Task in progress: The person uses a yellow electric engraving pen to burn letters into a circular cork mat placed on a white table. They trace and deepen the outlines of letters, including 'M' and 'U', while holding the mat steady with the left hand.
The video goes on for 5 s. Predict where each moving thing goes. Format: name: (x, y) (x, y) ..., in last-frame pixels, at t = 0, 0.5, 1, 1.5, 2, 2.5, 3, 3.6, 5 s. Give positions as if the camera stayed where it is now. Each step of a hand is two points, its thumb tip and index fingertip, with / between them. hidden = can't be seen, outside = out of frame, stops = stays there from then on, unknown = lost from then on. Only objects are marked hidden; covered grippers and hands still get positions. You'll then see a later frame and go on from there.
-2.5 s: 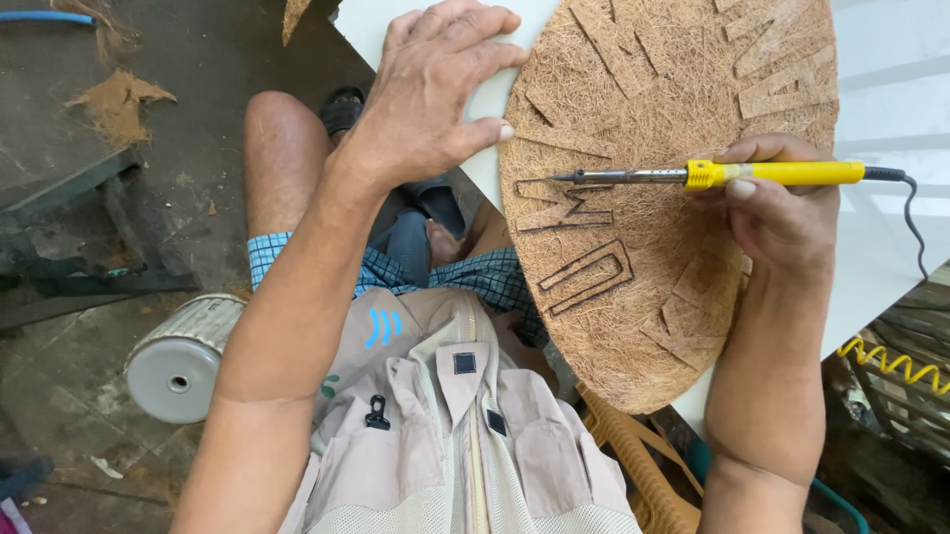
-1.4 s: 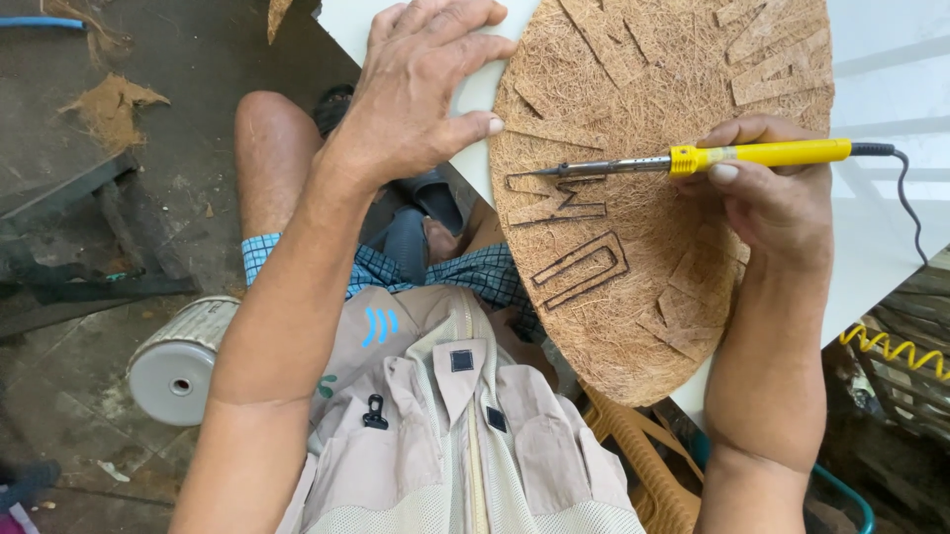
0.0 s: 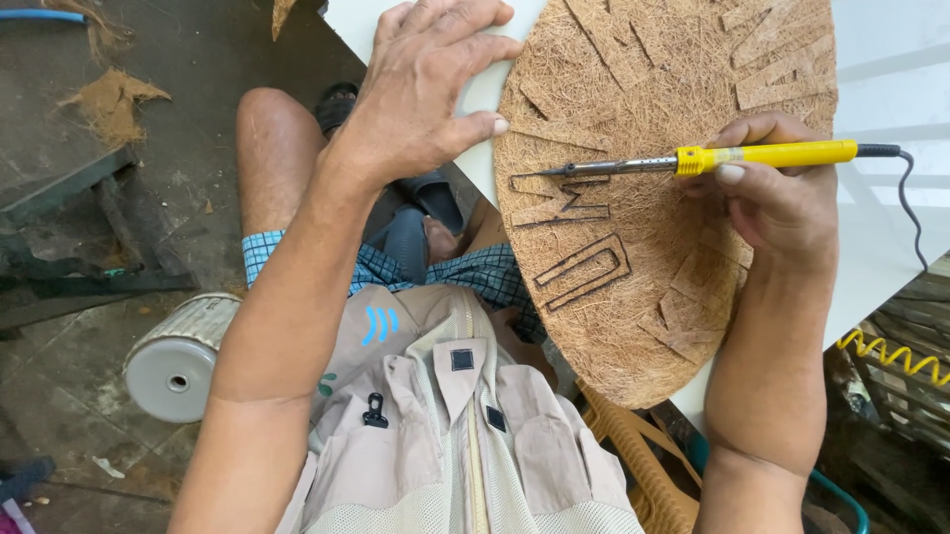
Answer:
left hand: (500, 135)/(516, 50) (500, 133)/(515, 49) (501, 132)/(516, 48) (501, 133)/(516, 49) (501, 133)/(518, 50) (524, 98)/(539, 28) stops

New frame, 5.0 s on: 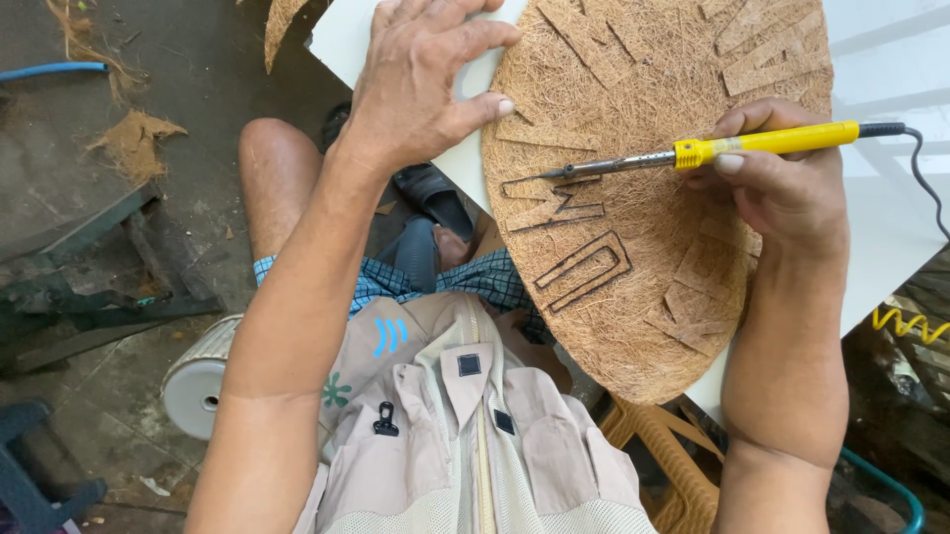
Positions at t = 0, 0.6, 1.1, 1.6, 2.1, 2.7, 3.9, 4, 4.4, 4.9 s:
yellow electric engraving pen: (704, 151) (706, 150) (721, 153) (712, 153) (712, 152) (712, 150) (721, 150) (723, 150) stops
right hand: (720, 164)/(718, 133) (723, 163)/(722, 131) (738, 166)/(736, 133) (726, 162)/(731, 134) (725, 162)/(728, 136) (727, 162)/(730, 134) (737, 162)/(738, 133) (739, 164)/(736, 135) (747, 162)/(745, 131) (750, 159)/(750, 131)

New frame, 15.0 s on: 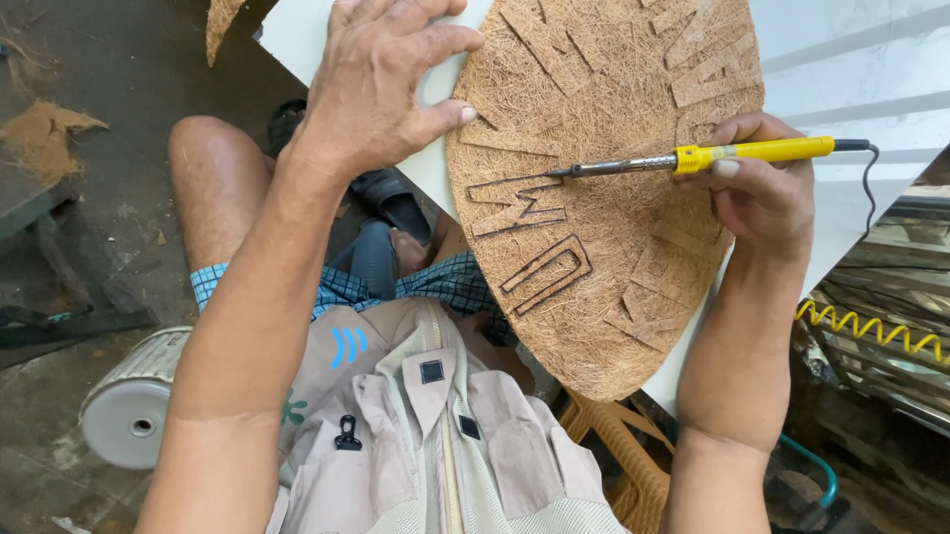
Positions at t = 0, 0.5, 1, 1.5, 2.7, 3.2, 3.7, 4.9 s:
yellow electric engraving pen: (701, 157) (703, 157) (706, 156) (709, 156) (723, 265) (649, 281) (643, 275) (628, 235)
left hand: (467, 116)/(475, 42) (468, 118)/(477, 41) (467, 117)/(475, 42) (465, 116)/(473, 41) (403, 178)/(386, 116) (352, 235)/(341, 193) (436, 240)/(416, 193) (457, 227)/(448, 181)
right hand: (720, 167)/(719, 140) (722, 167)/(719, 140) (724, 166)/(719, 139) (730, 165)/(725, 138) (746, 287)/(754, 261) (654, 296)/(669, 273) (653, 292)/(665, 266) (638, 252)/(645, 220)

